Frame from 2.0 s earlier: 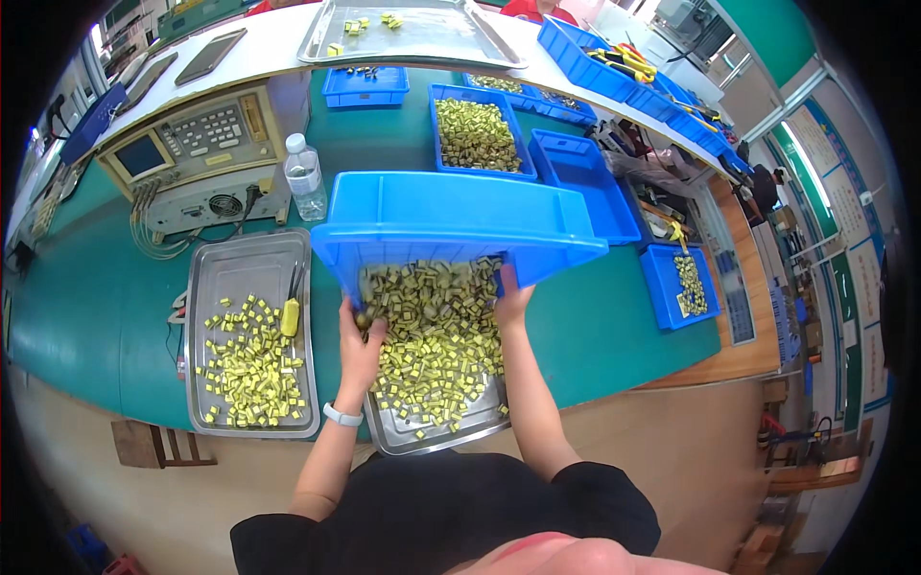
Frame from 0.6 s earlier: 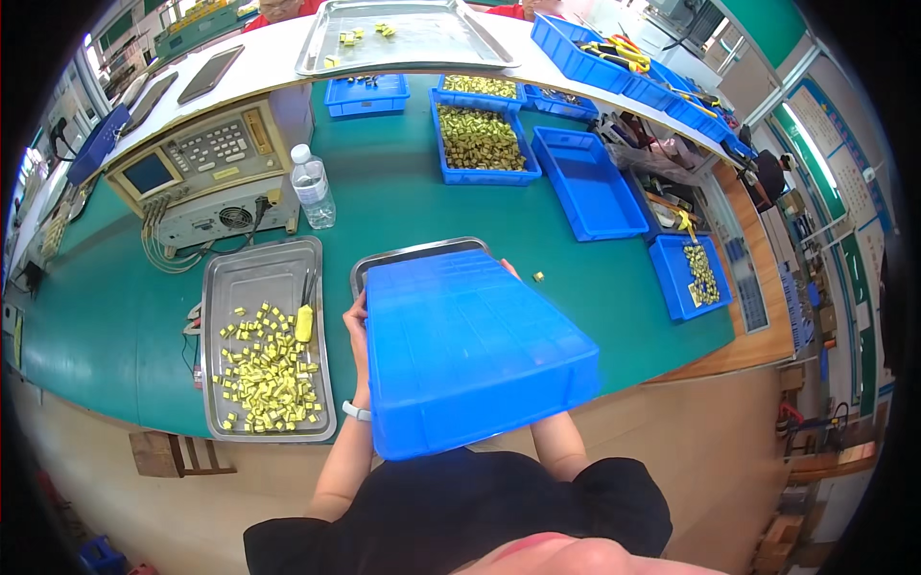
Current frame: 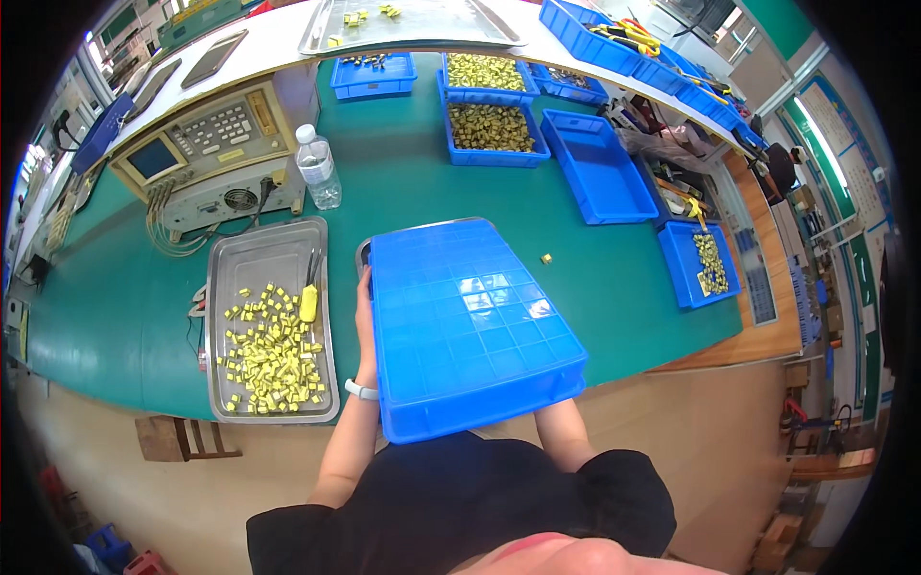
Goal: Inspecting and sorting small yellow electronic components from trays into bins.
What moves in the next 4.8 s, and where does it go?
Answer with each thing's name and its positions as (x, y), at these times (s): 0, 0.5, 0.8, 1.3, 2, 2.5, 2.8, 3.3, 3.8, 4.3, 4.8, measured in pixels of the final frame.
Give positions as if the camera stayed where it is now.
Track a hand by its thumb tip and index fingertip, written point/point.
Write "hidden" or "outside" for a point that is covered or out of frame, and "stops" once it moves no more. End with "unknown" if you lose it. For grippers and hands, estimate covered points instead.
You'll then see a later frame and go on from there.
large blue plastic bin: (468, 328) (473, 312) (473, 267) (466, 262) (604, 215) (634, 265) (630, 187) (616, 175) (602, 156) (606, 163) (606, 163)
left hand: (397, 295)/(374, 268) (394, 288)/(376, 263) (378, 278)/(368, 262) (375, 276)/(375, 258) (376, 261)/(374, 248) (378, 288)/(371, 270) (382, 315)/(374, 291) (385, 316)/(377, 296) (382, 317)/(375, 297) (387, 320)/(373, 298) (405, 296)/(384, 267)
right hand: (548, 247)/(533, 227) (523, 233)/(507, 219) (511, 237)/(496, 225) (510, 226)/(500, 221) (588, 243)/(589, 238) (610, 301)/(599, 290) (621, 179)/(600, 167) (605, 231)/(622, 220) (589, 194)/(602, 189) (532, 258)/(538, 233) (533, 257)/(519, 256)

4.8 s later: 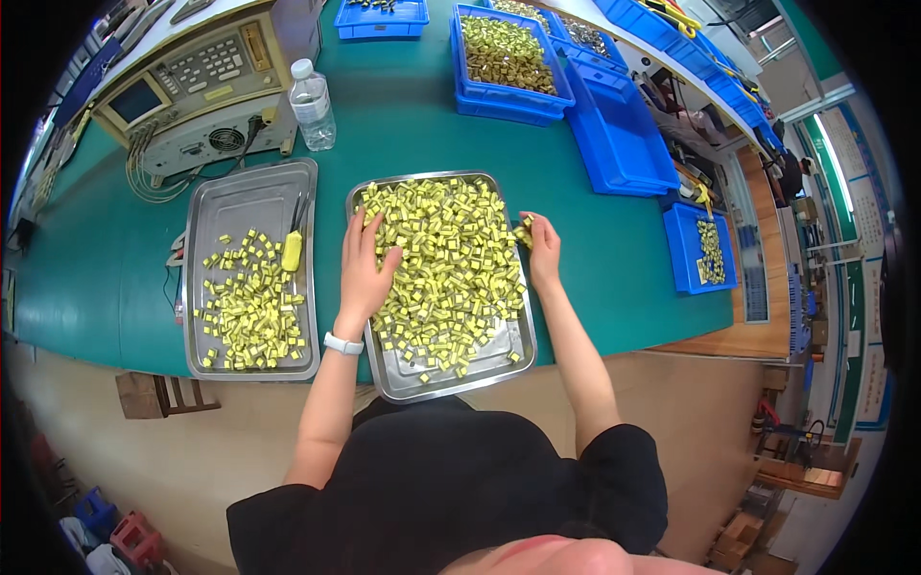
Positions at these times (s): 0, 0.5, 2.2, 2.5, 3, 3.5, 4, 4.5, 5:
left hand: (398, 248)/(378, 215) (405, 265)/(390, 228) (393, 205)/(387, 199) (395, 198)/(390, 193) (395, 198)/(389, 194) (396, 198)/(389, 193) (397, 197)/(391, 191) (394, 199)/(389, 192) (379, 201)/(385, 189)
right hand: (536, 220)/(522, 216) (492, 259)/(499, 232) (480, 194)/(473, 183) (483, 191)/(475, 182) (484, 194)/(476, 185) (481, 192)/(473, 184) (480, 189)/(471, 182) (477, 183)/(469, 178) (478, 191)/(470, 184)

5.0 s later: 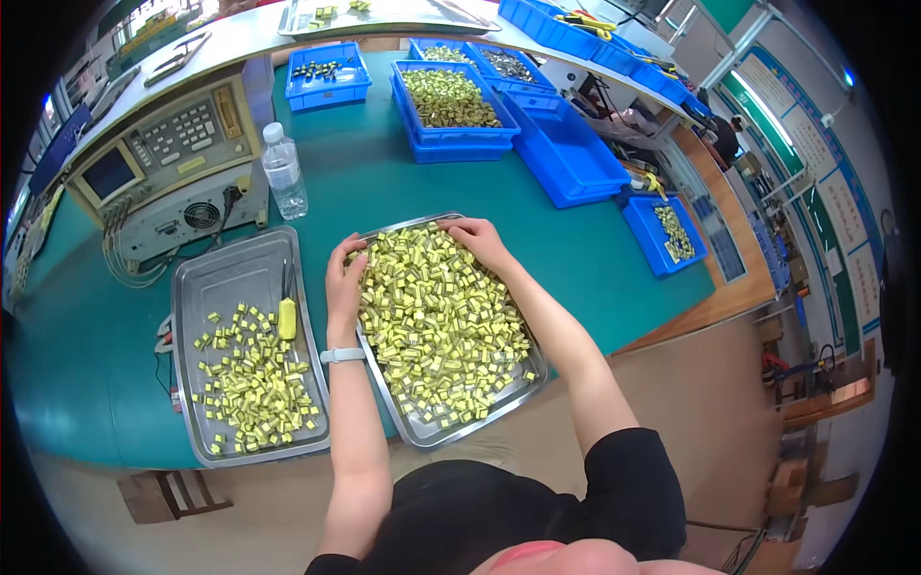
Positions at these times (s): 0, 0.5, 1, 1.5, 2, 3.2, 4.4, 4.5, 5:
left hand: (361, 257)/(364, 245) (362, 242)/(370, 235) (361, 239)/(365, 231) (364, 239)/(367, 231) (367, 240)/(368, 232) (364, 241)/(365, 232) (467, 387)/(469, 340) (475, 417)/(475, 368) (470, 408)/(459, 367)
right hand: (450, 231)/(441, 227) (466, 229)/(455, 224) (467, 225)/(456, 223) (465, 219)/(456, 207) (472, 223)/(464, 213) (485, 174)/(452, 181) (508, 369)/(515, 332) (508, 367)/(515, 332) (492, 353)/(505, 324)

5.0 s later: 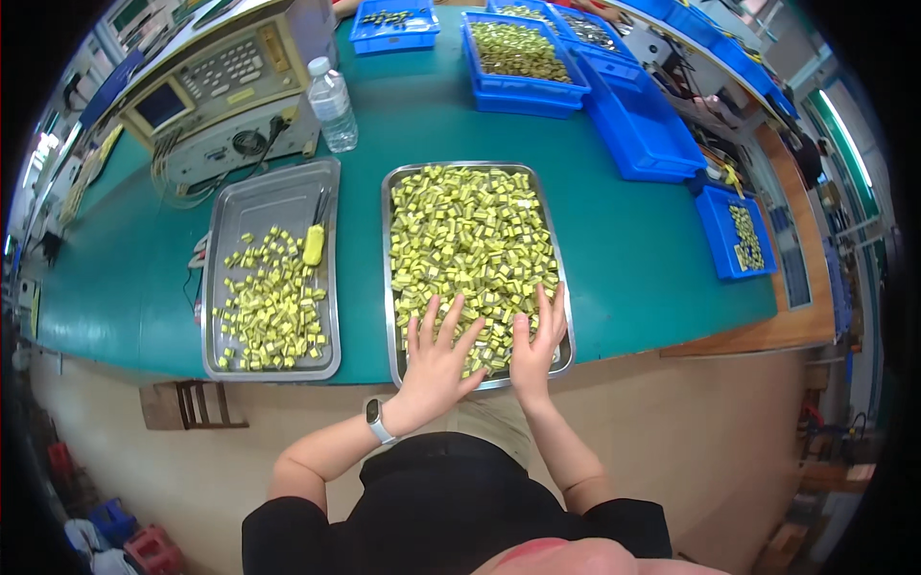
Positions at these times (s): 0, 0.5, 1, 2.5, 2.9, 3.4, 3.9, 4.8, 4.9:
steel tray: (475, 273) (473, 271) (468, 267) (460, 258) stops
pile of yellow components: (473, 263) (475, 267) (471, 265) (458, 251) stops
yellow-handled snips: (315, 237) (315, 237) (315, 237) (463, 313) (490, 324) (488, 325) (489, 326) (524, 313) (480, 311)
left hand: (484, 372)/(481, 324) (441, 361)/(418, 315) (410, 329)/(391, 298) (458, 337)/(456, 301) (461, 345)/(468, 315) (524, 399)/(519, 368) (501, 448)/(506, 422) (518, 344)/(509, 282) (488, 342)/(478, 300)
right hand: (520, 317)/(541, 289) (567, 314)/(567, 290) (561, 317)/(566, 285) (469, 310)/(468, 278) (497, 317)/(492, 296) (500, 314)/(492, 293) (500, 314)/(495, 295) (548, 300)/(535, 276) (511, 288)/(504, 254)

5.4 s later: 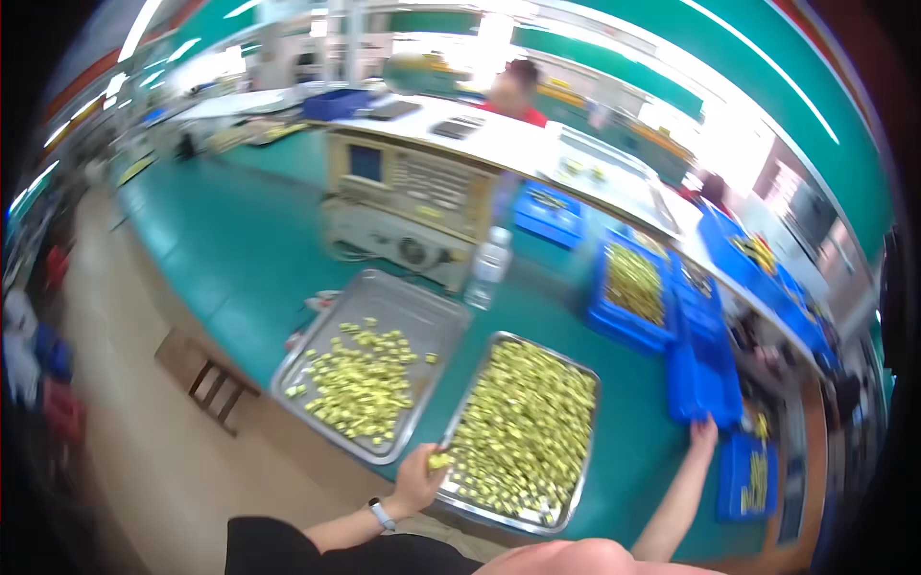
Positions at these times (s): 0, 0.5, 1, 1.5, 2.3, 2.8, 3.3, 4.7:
large blue plastic bin: (705, 371) (720, 383) (691, 452) (684, 481) (706, 445) (711, 423) (705, 396) (708, 366)
large blue plastic bin: (666, 426) (657, 444) (647, 462) (640, 490) (671, 461) (678, 441) (666, 423) (664, 388)
yellow-handled snips: (440, 460) (440, 453) (416, 447) (410, 440) (410, 440) (411, 444) (415, 453) (428, 473)
left hand: (449, 466)/(439, 449) (446, 462)/(435, 444) (429, 456)/(425, 447) (423, 449)/(419, 442) (422, 451)/(419, 439) (422, 453)/(417, 444) (429, 460)/(423, 449) (437, 476)/(429, 459)
right hand: (718, 413)/(716, 411) (712, 420)/(707, 419) (680, 520)/(677, 517) (673, 551)/(658, 545) (698, 501)/(681, 499) (706, 465)/(687, 468) (703, 437)/(690, 442) (640, 331)/(638, 333)

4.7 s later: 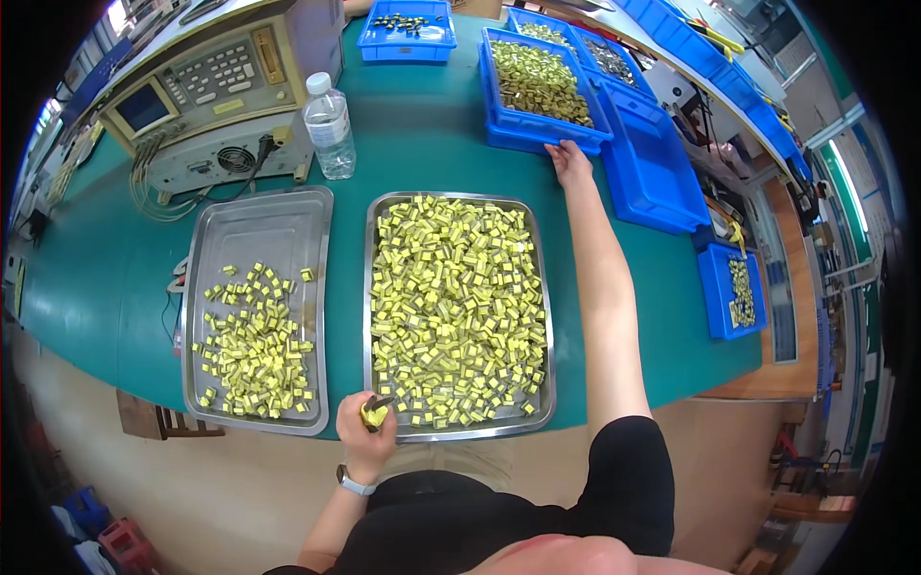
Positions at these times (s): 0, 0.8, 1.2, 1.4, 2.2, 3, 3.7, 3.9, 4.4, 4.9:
yellow-handled snips: (376, 411) (370, 399) (373, 402) (372, 400) (507, 401) (468, 390) (441, 390) stops
blue bin of yellow components: (541, 86) (563, 127) (561, 132) (552, 169) stops
blue bin of yellow components: (538, 145) (561, 195) (559, 199) (553, 212) stops
left hand: (386, 408)/(367, 396) (379, 399)/(363, 386) (382, 402)/(364, 389) (383, 401)/(364, 388) (437, 373)/(427, 351) (420, 403)/(417, 374) (416, 397)/(406, 372) (417, 400)/(409, 375) (418, 399)/(410, 378) (390, 388)/(404, 377)
right hand: (559, 139)/(556, 142) (588, 188)/(588, 190) (584, 192)/(583, 194) (586, 211)/(584, 210) (512, 400)/(511, 374) (471, 396)/(467, 378) (447, 397)/(447, 378) stops

